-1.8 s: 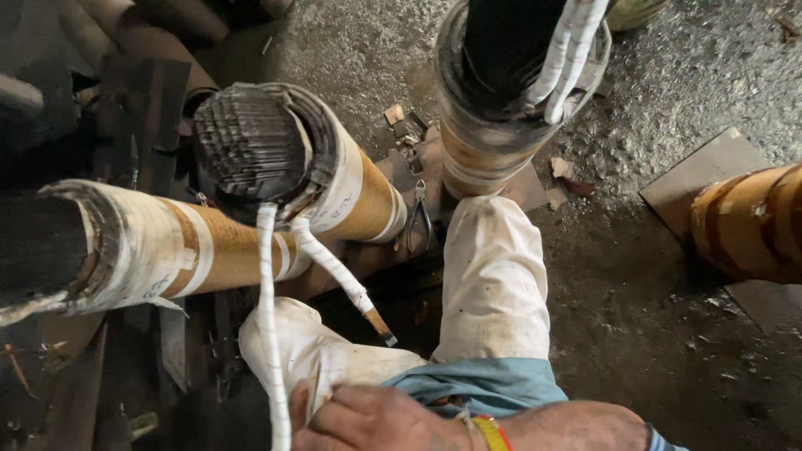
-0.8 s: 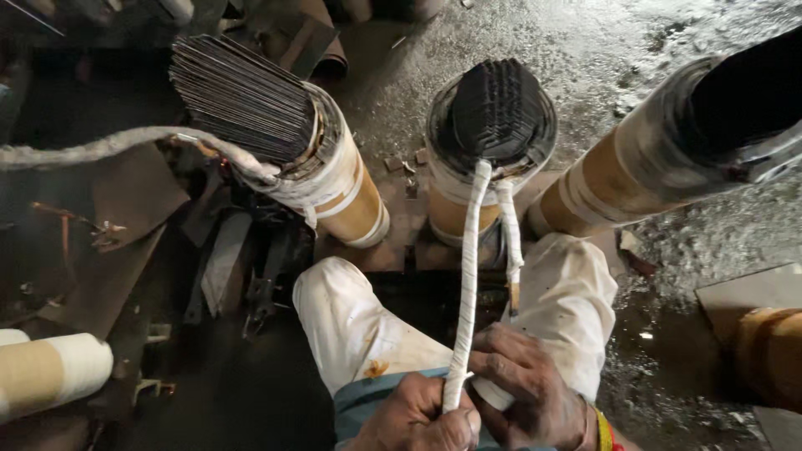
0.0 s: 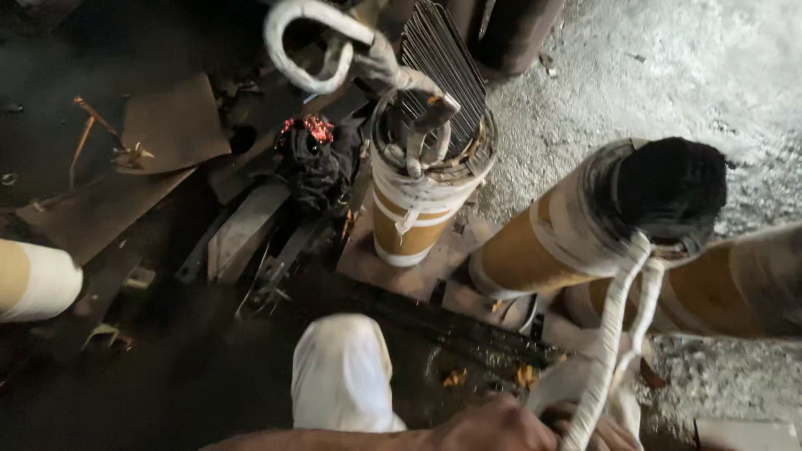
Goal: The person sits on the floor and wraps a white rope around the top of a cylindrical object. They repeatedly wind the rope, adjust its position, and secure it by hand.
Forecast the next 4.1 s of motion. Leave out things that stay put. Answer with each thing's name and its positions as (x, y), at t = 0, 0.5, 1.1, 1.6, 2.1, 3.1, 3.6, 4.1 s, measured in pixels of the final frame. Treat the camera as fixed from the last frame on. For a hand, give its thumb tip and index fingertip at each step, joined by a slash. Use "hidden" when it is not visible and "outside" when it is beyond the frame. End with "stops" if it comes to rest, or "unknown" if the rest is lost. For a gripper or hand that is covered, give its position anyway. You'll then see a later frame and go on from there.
roll of white cloth tape: hidden hidden (508, 421) (508, 394) (566, 400) (733, 394) (739, 410) (738, 391)
metal cutting pliers: (531, 313) (531, 313) (531, 313) (531, 313) (547, 332) (588, 380) (612, 387) (628, 389)
long white-taped lead with loop end: (609, 338) (615, 336) (515, 302) (548, 330) (575, 307) (640, 353) (638, 350) (640, 343)
left hand: (563, 447)/outside (565, 431)/(531, 408) (489, 402)/(482, 356) (524, 402)/(503, 342) (584, 390)/(565, 323) (733, 393)/(747, 421) (756, 387)/(746, 415) (741, 411)/(703, 407)
right hand: (513, 433)/(517, 382) (554, 435)/(564, 386) outside/(565, 373) (522, 310)/(549, 297) (542, 310)/(560, 290) (618, 377)/(587, 350) (606, 360)/(593, 350) (629, 392)/(629, 379)

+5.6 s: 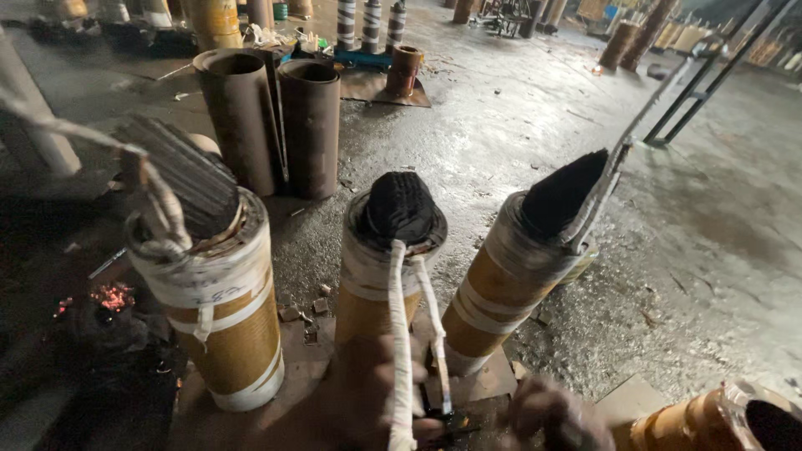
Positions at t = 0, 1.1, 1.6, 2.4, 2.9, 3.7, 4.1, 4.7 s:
roll of white cloth tape: hidden (358, 109) (369, 356) (353, 184) (326, 120) (352, 159) (293, 220) outside
metal cutting pliers: hidden (449, 266) (438, 271) (446, 268) (424, 251) (395, 263) (385, 249) (351, 267)
long white-taped lead with loop end: (401, 351) (413, 128) (438, 104) stops
short white-taped lead with copper tip: (435, 328) (435, 328) (422, 329) (414, 200) (409, 185) (398, 183) (430, 186) (430, 186)
left hand: (412, 394)/(402, 368) (416, 115)/(363, 106) (404, 356)/(376, 326) (423, 199)/(353, 163) (394, 134)/(354, 116) (384, 110)/(366, 127) (338, 183)/(307, 175) (33, 233)/(35, 239)
right hand: (508, 394)/(517, 388) (423, 245)/(424, 243) (411, 248)/(431, 247) (422, 242)/(431, 244) (415, 242)/(426, 233) (395, 252)/(409, 240) (391, 249)/(410, 231) (365, 270)/(393, 229)

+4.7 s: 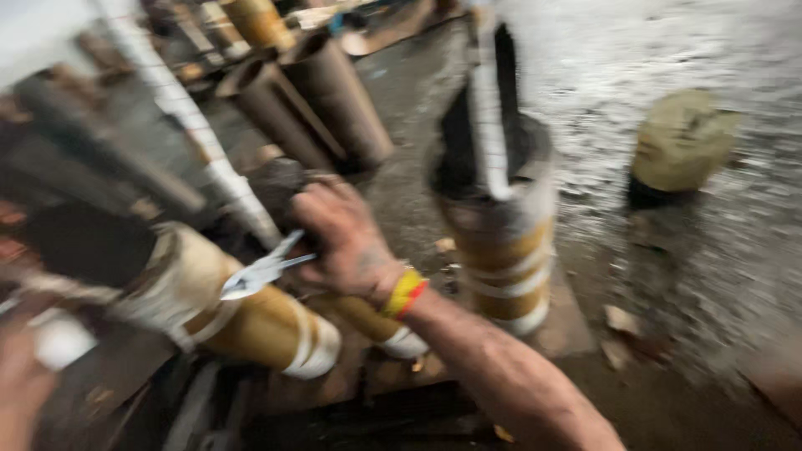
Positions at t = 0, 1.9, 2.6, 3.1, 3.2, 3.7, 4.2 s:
metal cutting pliers: (261, 269) hidden (386, 274) (431, 262) (408, 282) (343, 339) (336, 327)

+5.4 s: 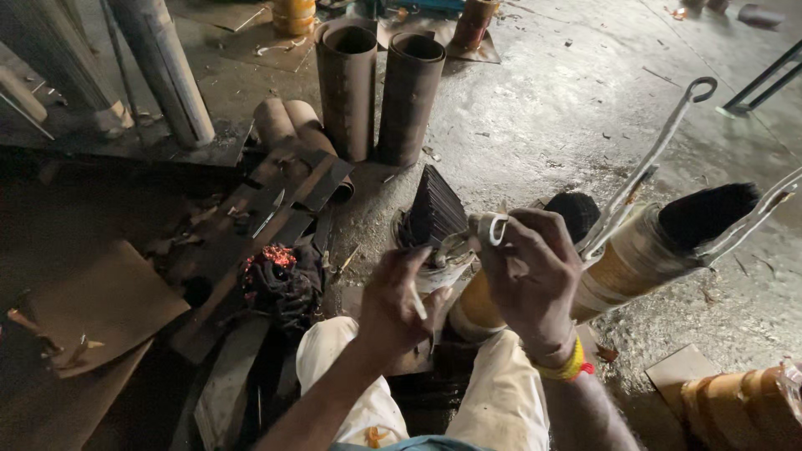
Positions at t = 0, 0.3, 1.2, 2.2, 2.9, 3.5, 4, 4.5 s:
roll of white cloth tape: (419, 302) (436, 299) (447, 309) (421, 343) (414, 344) (408, 344) (412, 413) (435, 397)
short dirty-wrapped lead with copper tip: (449, 253) (445, 260) (454, 284) (452, 325) (455, 323) stops
left hand: (442, 286)/(424, 246) (452, 278)/(435, 242) (453, 295)/(457, 269) (452, 316)/(455, 306) (445, 339)/(446, 300) (433, 341)/(441, 304) (406, 407)/(389, 332) (406, 385)/(411, 347)
right hand: (481, 238)/(495, 218) (468, 232)/(491, 214) (500, 353)/(482, 326) (460, 391)/(451, 371) (443, 349)/(440, 323) (468, 328)/(427, 333) outside/(421, 437) (424, 413)/(440, 383)

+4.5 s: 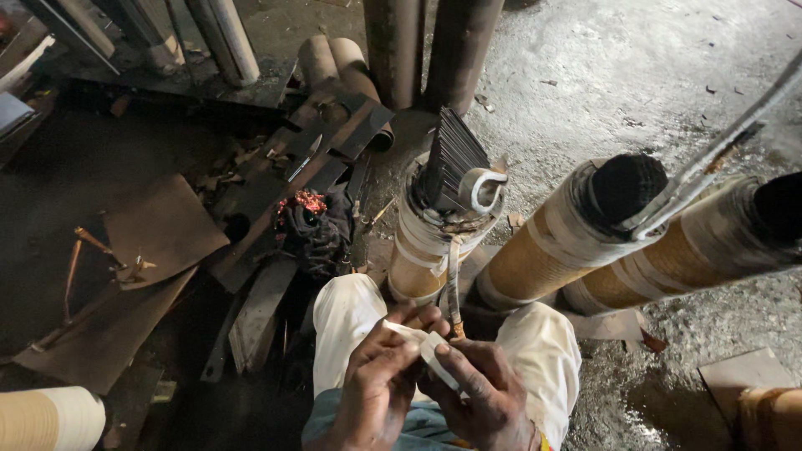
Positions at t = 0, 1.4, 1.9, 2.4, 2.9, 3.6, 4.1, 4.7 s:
roll of white cloth tape: (440, 361) (512, 256) (520, 247) (518, 262) (521, 262) (461, 270) (425, 274) (376, 239)
short dirty-wrapped lead with copper tip: (454, 288) (454, 288) (454, 288) (457, 302) (461, 304) (480, 327) (478, 307) (478, 307)
left hand: (409, 344)/(423, 307) (427, 254)/(438, 237) (427, 255)/(432, 234) (446, 273)/(453, 258) (442, 276)/(463, 270) (448, 274)/(466, 283) (414, 288)/(403, 262) (411, 273)/(377, 246)
right hand: (428, 373)/(445, 348) (510, 273)/(523, 235) (516, 264)/(530, 227) (517, 279)/(530, 243) (520, 278)/(525, 240) (438, 321)/(452, 268) (421, 283)/(441, 253) (492, 290)/(496, 235)

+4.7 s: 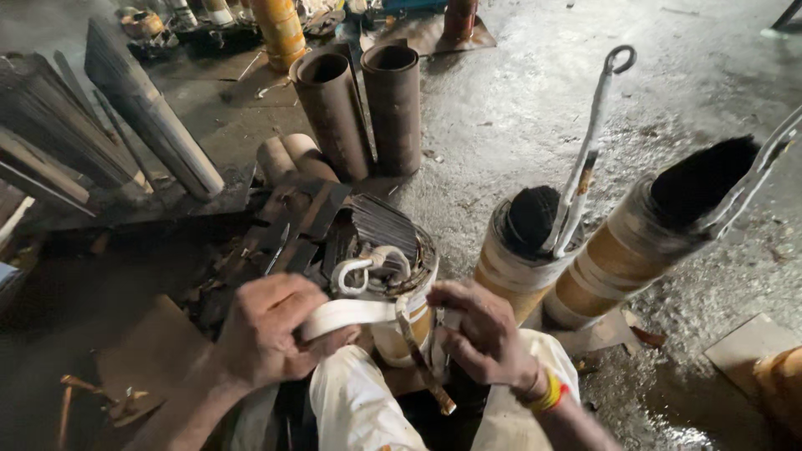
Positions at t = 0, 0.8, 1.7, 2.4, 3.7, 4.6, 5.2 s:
roll of white cloth tape: (323, 321) (492, 310) (389, 376) (362, 353) (357, 387) (410, 371) (461, 341)
short dirty-wrapped lead with copper tip: (420, 357) (416, 372) (425, 384) (404, 345) (413, 364) (444, 366) (409, 364)
left hand: (360, 343)/(327, 326) (409, 366)/(399, 321) (396, 381)/(385, 358) (376, 373)/(345, 344) (374, 404)/(344, 378) (421, 383)/(408, 366) (422, 406)/(396, 349)
right hand: (445, 338)/(434, 286) (482, 333)/(479, 297) (395, 390)/(390, 374) (422, 376)/(401, 301) (411, 396)/(393, 352) (454, 400)/(448, 376) (455, 375)/(433, 348)

